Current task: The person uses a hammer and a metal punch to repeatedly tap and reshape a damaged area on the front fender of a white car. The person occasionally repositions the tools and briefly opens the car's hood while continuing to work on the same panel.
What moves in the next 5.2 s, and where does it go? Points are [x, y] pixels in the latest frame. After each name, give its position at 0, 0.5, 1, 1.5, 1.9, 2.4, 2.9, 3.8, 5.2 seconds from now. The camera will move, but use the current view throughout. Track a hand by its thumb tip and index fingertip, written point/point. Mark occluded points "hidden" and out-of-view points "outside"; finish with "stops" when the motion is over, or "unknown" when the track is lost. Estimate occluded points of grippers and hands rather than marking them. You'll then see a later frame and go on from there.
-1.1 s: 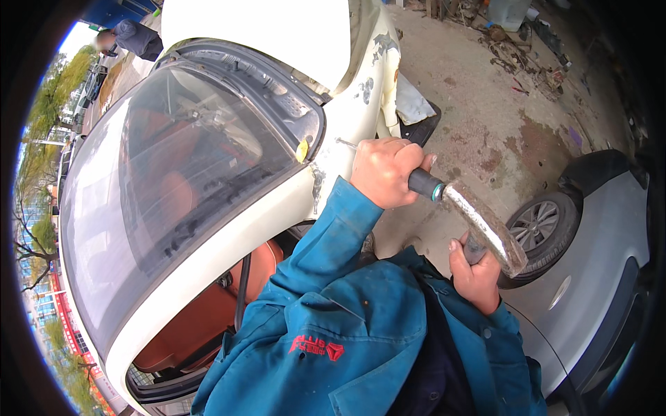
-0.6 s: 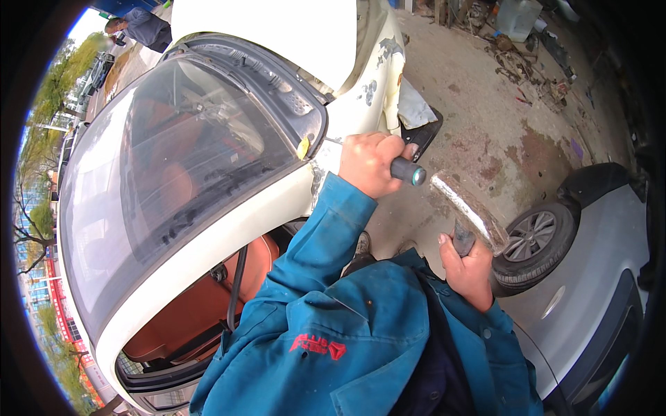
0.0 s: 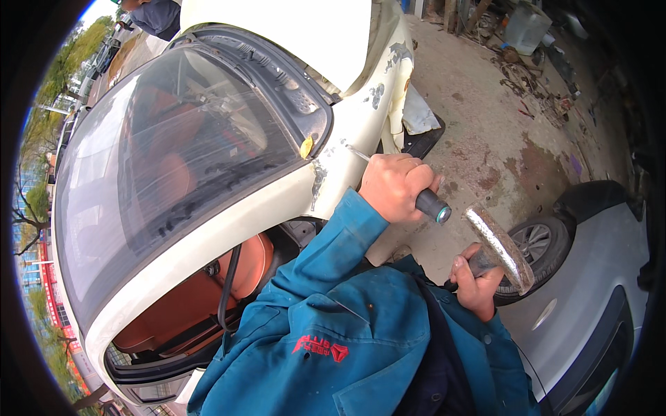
black-handled metal punch: [423, 199] [407, 189] [400, 171] [402, 175] [397, 175] [418, 198] [421, 191] [409, 183] [355, 226]
steel hammer: [494, 253] [497, 250] [486, 236] [526, 263] [484, 267] [500, 265] [498, 258] [501, 265] [384, 313]
left hand: [435, 182]/[417, 185] [424, 169]/[404, 176] [419, 156]/[401, 163] [419, 160]/[397, 165] [415, 159]/[392, 165] [430, 182]/[412, 183] [434, 173]/[413, 176] [425, 167]/[405, 172] [380, 217]/[368, 211]
right hand: [457, 259]/[460, 264] [455, 259]/[458, 263] [450, 251]/[458, 253] [470, 258]/[481, 260] [446, 265]/[451, 266] [446, 266]/[450, 266] [446, 259]/[452, 262] [453, 259]/[458, 261] [363, 301]/[379, 284]

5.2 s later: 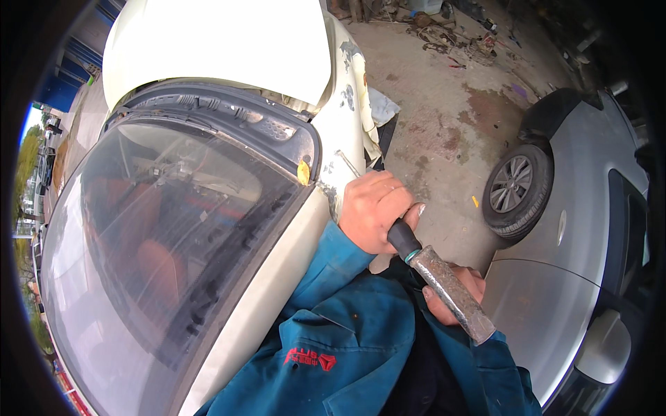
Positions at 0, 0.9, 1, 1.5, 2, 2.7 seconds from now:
black-handled metal punch: [395, 228] [393, 220] [392, 219] [391, 224] [393, 216] [417, 214]
steel hammer: [453, 294] [461, 305] [442, 288] [441, 287] [463, 302] [470, 289]
left hand: [413, 209]/[404, 207] [416, 190]/[397, 203] [415, 191]/[396, 205] [411, 194]/[395, 209] [411, 188]/[392, 203] [430, 183]/[413, 195]
right hand: [427, 295]/[435, 272] [425, 292]/[434, 273] [425, 287]/[437, 270] [424, 287]/[433, 276] [431, 289]/[441, 274] [430, 281]/[445, 275]

